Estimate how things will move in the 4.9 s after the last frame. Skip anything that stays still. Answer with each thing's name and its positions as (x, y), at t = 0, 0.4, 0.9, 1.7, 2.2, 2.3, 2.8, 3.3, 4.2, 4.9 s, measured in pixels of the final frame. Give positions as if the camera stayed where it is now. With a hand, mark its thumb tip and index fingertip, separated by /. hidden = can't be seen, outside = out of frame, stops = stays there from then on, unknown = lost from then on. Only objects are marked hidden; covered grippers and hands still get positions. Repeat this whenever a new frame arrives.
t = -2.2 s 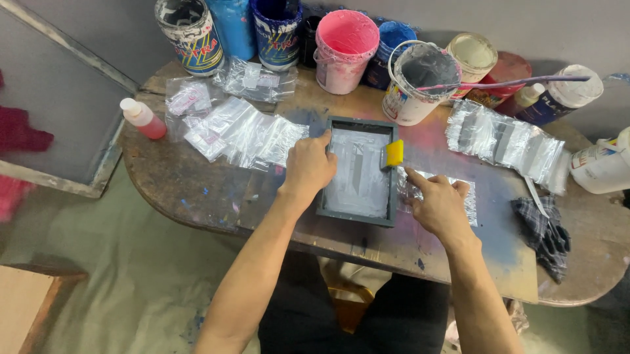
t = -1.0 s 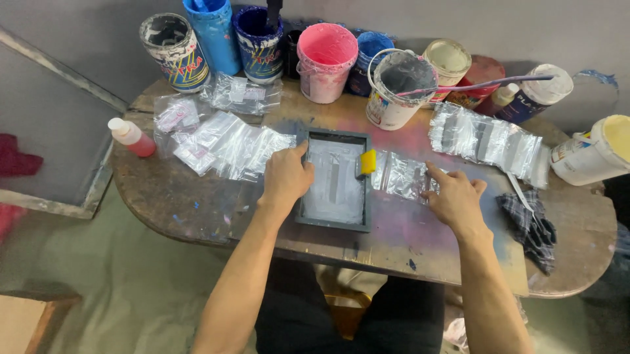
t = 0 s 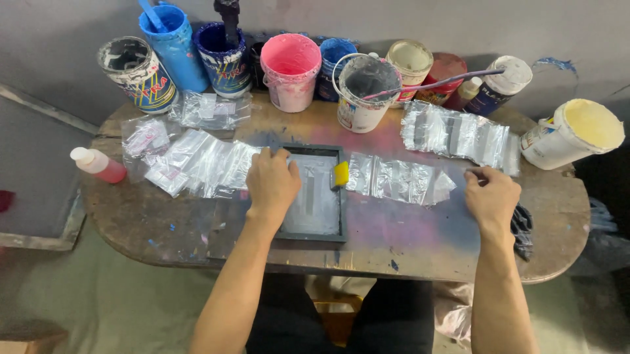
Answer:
small black screen-printing frame: (310, 194) (310, 194) (310, 194) (310, 194) (310, 194) (310, 194) (310, 194) (310, 194) (335, 197) (394, 194)
strip of clear plastic bags with grey bars: (399, 181) (398, 183) (402, 181) (469, 156) (473, 143) (470, 143) (466, 138) stops
left hand: (291, 162)/(287, 156) (348, 148)/(349, 148) (349, 144)/(353, 146) (399, 131)/(400, 130) (422, 126)/(425, 125) (420, 126)/(423, 123) (416, 127)/(425, 121) (415, 129)/(422, 119) (323, 159)/(311, 177) (375, 185)/(361, 193)
right hand: (471, 173)/(466, 174) (451, 190)/(456, 185) (461, 190)/(463, 185) (543, 161)/(559, 155) (542, 148)/(540, 138) (541, 146)/(536, 137) (535, 146)/(529, 137) (534, 143)/(537, 128) (370, 195)/(372, 193) (423, 200)/(432, 194)

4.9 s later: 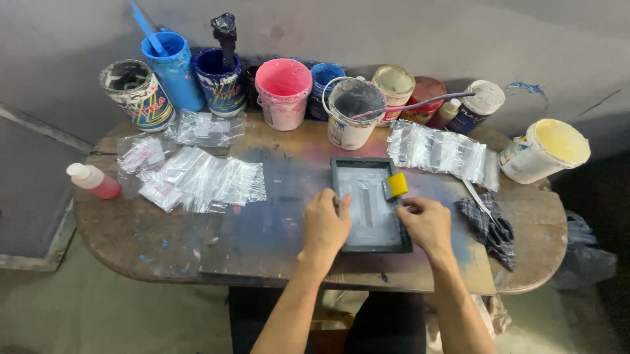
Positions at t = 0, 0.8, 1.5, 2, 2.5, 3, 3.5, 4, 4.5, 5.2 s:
small black screen-printing frame: (369, 205) (408, 211) (416, 210) stops
strip of clear plastic bags: hidden hidden (220, 180) (201, 188) (245, 181) (308, 198) (319, 197) (309, 198) stops
left hand: (348, 197)/(336, 206) (393, 211)/(379, 218) (254, 190)/(256, 202) (215, 203)/(229, 208) (237, 195)/(240, 209) (261, 198)/(253, 197) (281, 203)/(272, 198) (253, 209)/(233, 183) (265, 195)/(238, 176) (320, 206)/(305, 182)
right hand: (396, 208)/(404, 203) (437, 216)/(441, 212) (270, 178)/(272, 177) (214, 193)/(223, 181) (262, 171)/(266, 164) (352, 193)/(353, 177) (372, 193)/(374, 176) (364, 193)/(364, 176) (369, 195)/(362, 177) (338, 212)/(343, 188)

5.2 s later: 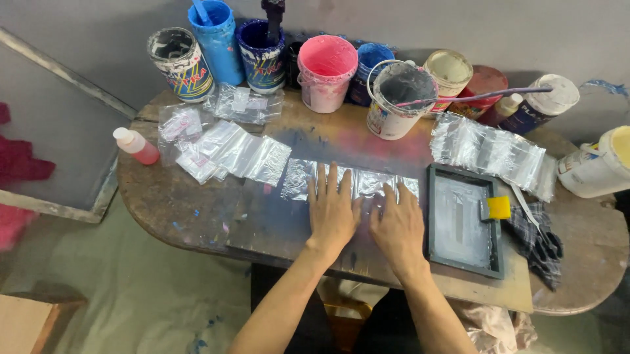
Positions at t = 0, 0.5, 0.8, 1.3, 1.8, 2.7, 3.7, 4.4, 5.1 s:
small black screen-printing frame: (464, 221) (464, 221) (464, 221) (464, 221) (458, 218) (412, 201) stops
small yellow squeegee: (496, 207) (496, 207) (496, 207) (496, 207) (496, 207) (496, 207) (496, 207) (496, 207) (414, 180)
left hand: (360, 199)/(348, 172) (359, 211)/(345, 182) (369, 207)/(356, 178) (401, 213)/(399, 195) (395, 203)/(401, 188) (381, 199)/(378, 184) (376, 200)/(373, 183) (377, 201)/(380, 178) (377, 201)/(381, 176)
right hand: (378, 208)/(387, 184) (369, 217)/(384, 198) (383, 218)/(396, 199) (508, 246)/(514, 247) (491, 245)/(498, 242) (444, 230)/(452, 224) (438, 227)/(448, 223) (437, 221)/(449, 217) (418, 184)/(422, 179)

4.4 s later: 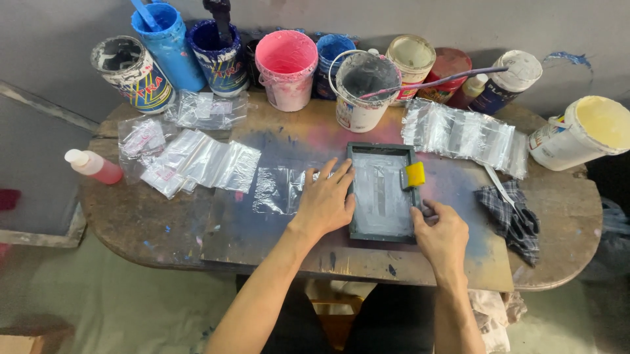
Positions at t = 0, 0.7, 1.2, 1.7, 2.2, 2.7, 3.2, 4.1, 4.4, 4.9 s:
small yellow squeegee: (413, 175) (389, 170) (384, 187) (387, 170) (380, 200) (388, 172) (388, 197) (375, 184) (378, 215) (373, 167)
right hand: (414, 210)/(426, 204) (392, 174)/(396, 169) (393, 192)/(390, 193) (395, 172)/(396, 169) (391, 199)/(383, 203) (397, 174)/(397, 173) (396, 200)/(395, 200) (383, 182)/(381, 186) (387, 217)/(384, 218) (379, 165)/(379, 167)

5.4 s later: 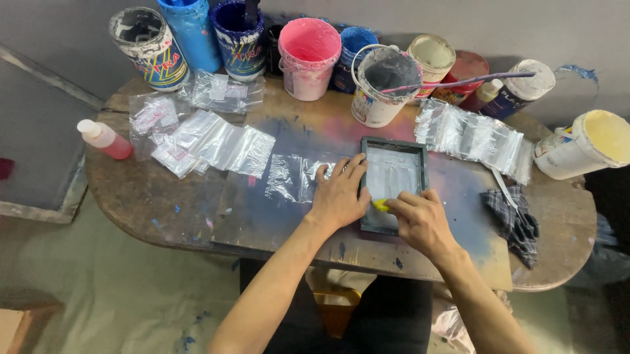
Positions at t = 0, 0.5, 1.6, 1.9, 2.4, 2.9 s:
small yellow squeegee: (382, 206) (394, 163) (384, 159) (381, 188) (393, 214) (395, 166)
right hand: (391, 206)/(387, 208) (402, 163)/(401, 163) (390, 159)/(388, 159) (388, 188)/(385, 192) (402, 216)/(400, 215) (401, 166)/(399, 167)

